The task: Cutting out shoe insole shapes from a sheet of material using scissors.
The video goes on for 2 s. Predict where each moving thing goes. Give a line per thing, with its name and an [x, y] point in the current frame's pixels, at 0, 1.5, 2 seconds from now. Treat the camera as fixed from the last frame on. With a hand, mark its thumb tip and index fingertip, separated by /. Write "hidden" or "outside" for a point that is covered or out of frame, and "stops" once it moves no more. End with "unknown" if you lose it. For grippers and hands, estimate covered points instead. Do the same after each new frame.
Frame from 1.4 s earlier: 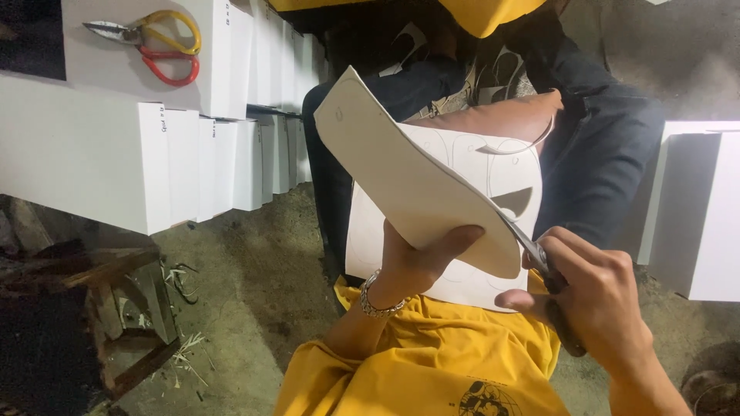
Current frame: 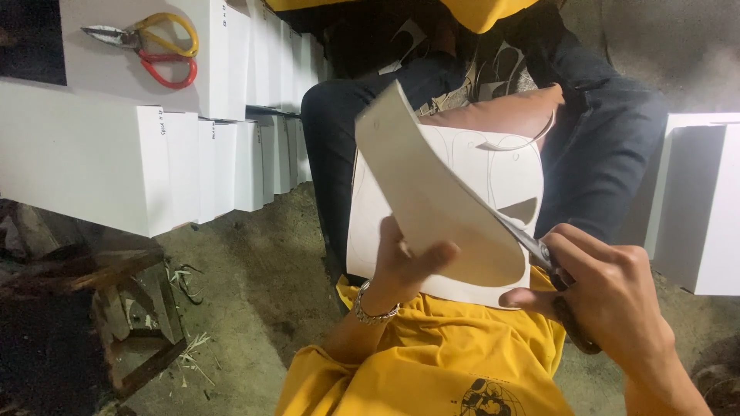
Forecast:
left hand: [455, 250]/[447, 204] [483, 251]/[463, 194] [462, 242]/[439, 200]
right hand: [505, 302]/[558, 268] [495, 309]/[543, 260] [492, 297]/[546, 266]

